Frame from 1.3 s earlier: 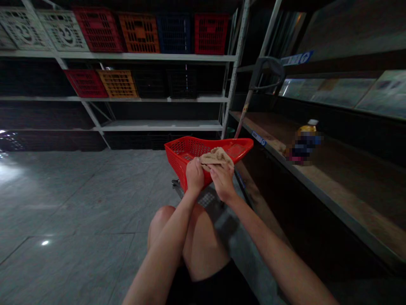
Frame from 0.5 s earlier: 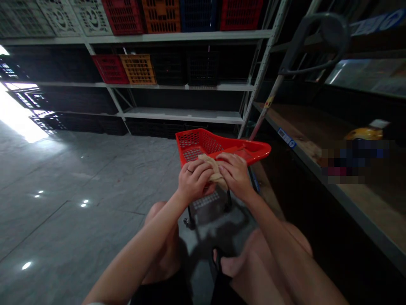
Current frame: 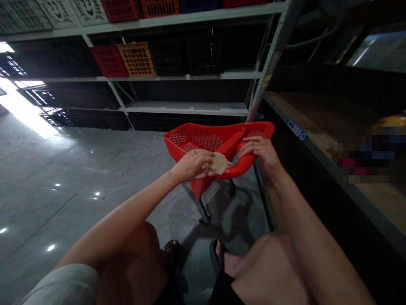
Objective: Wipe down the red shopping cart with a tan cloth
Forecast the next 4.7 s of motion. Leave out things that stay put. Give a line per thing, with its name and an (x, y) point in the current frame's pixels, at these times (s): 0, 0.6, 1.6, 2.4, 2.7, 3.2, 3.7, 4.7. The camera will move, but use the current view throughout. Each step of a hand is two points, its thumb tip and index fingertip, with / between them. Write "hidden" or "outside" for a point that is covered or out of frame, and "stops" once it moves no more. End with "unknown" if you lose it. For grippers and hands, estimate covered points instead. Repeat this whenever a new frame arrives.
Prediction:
red shopping cart: (209, 154) (200, 157) (198, 160) (200, 160) (198, 157) stops
tan cloth: (218, 164) (225, 168) (205, 162) (171, 158) (156, 157) (197, 154) (210, 176) (209, 187)
left hand: (205, 171)/(210, 164) (219, 174)/(230, 165) (201, 164)/(207, 152) (167, 168)/(175, 167) (157, 162)/(161, 158) (196, 164)/(198, 156) (209, 183)/(212, 182) (207, 192)/(207, 194)
right hand: (252, 149)/(242, 157) (236, 157)/(234, 159) (245, 145)/(244, 153) (240, 149)/(240, 157) (227, 150)/(229, 161) (227, 150)/(228, 157) (232, 148)/(231, 154) (236, 149)/(231, 155)

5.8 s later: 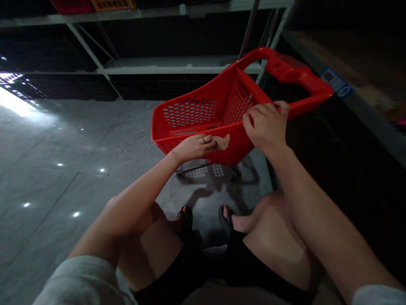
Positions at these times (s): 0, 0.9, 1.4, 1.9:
red shopping cart: (216, 120) (222, 120) (224, 121) (227, 126)
tan cloth: (219, 142) (200, 167) (201, 162) (214, 182)
left hand: (208, 151)/(211, 154) (197, 172)/(196, 177) (197, 173)/(199, 175) (208, 178)/(217, 175)
right hand: (243, 114)/(240, 118) (218, 136)/(214, 135) (218, 134)/(220, 138) (247, 134)/(253, 140)

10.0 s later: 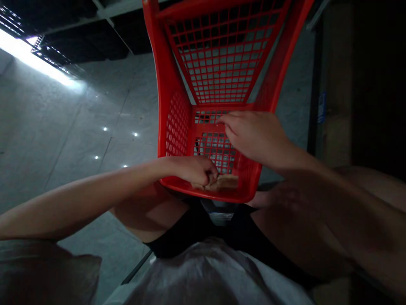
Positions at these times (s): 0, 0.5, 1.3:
tan cloth: (221, 182) (225, 177) (192, 178)
left hand: (201, 183)/(209, 187) (211, 181)/(213, 183) (186, 177)/(185, 180)
right hand: (228, 125)/(219, 122) (228, 123)/(218, 122) (225, 132)/(219, 132)

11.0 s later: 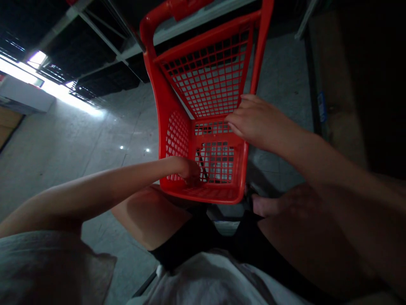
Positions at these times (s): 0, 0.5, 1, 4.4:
tan cloth: hidden hidden (216, 145) (243, 137)
right hand: (225, 125)/(228, 132) (229, 126)/(227, 131) (230, 127)/(229, 131) (255, 117)/(248, 119)

